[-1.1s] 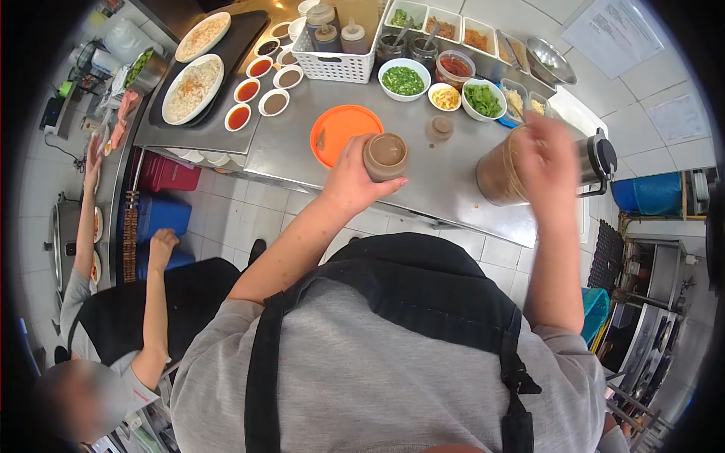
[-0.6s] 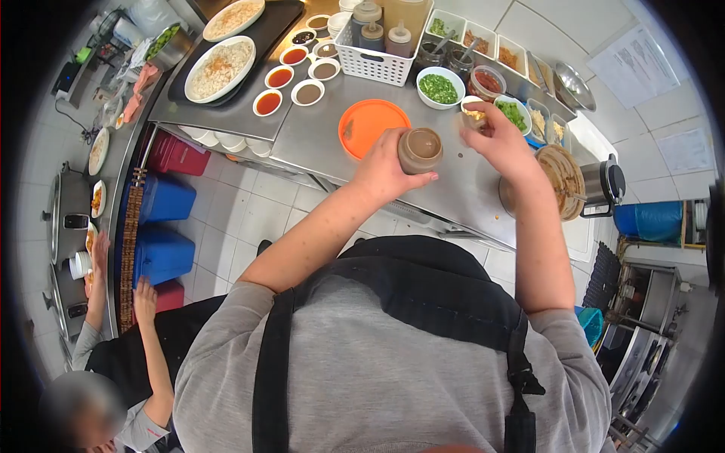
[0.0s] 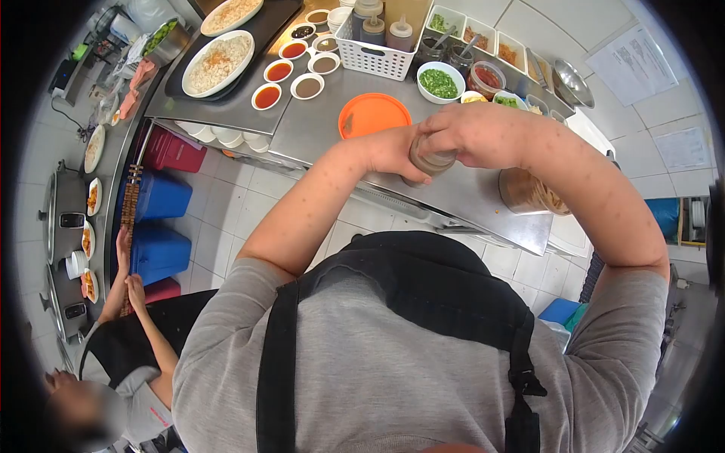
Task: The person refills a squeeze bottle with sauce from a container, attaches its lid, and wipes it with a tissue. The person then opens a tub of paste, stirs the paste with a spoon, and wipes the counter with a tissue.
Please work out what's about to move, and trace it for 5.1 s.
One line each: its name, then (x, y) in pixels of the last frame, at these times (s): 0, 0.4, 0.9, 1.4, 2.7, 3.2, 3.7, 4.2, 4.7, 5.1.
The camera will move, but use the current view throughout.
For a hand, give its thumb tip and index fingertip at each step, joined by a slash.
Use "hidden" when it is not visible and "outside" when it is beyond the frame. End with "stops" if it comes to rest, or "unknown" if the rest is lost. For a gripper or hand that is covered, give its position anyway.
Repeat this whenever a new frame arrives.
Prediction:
squeeze bottle of brown sauce: (429, 156) (431, 158) (429, 145) (437, 155) (437, 148) outside outside outside outside outside
translucent nozzle cap: (436, 148) (440, 148) (437, 138) (445, 146) (445, 142) outside outside outside outside outside
left hand: (429, 187)/(443, 149) (433, 185)/(448, 142) (448, 170)/(433, 126) (443, 181)/(455, 144) (458, 172)/(452, 133) outside outside outside unknown
right hand: (465, 155)/(430, 152) (461, 159)/(437, 145) (442, 157)/(428, 130) (453, 149)/(449, 121) (438, 160)/(443, 131) (459, 152)/(465, 129) (454, 91)/(469, 67) outside (443, 32)/outside (463, 79)/(475, 52)

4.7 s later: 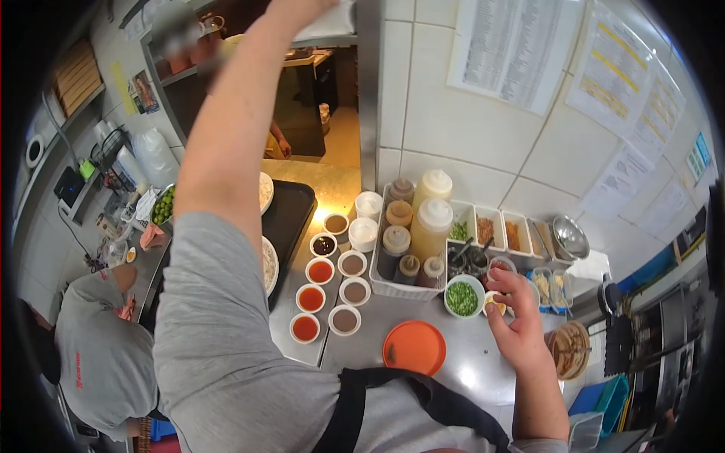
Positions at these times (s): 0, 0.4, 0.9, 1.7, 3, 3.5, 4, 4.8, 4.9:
round orange lid: (413, 348) (413, 348) (413, 348) (412, 351) (444, 348) (549, 334) (583, 355) stops
white tissue: hidden hidden (503, 341) (518, 383) (469, 377) (524, 425) (565, 415) hidden hidden
left hand: outside outside (439, 358)/(446, 348) (392, 328)/(386, 324) (403, 331)/(412, 309) (530, 354)/(539, 334) (563, 382)/(581, 363) (570, 374)/(586, 339) (568, 369)/(582, 335)
right hand: (491, 308)/(496, 273) (508, 352)/(516, 321) (508, 362)/(508, 344) (523, 394)/(524, 381) (473, 382)/(471, 377) (525, 428)/(526, 425) (567, 416)/(568, 414) (618, 418)/(621, 420) (618, 391)/(620, 386)

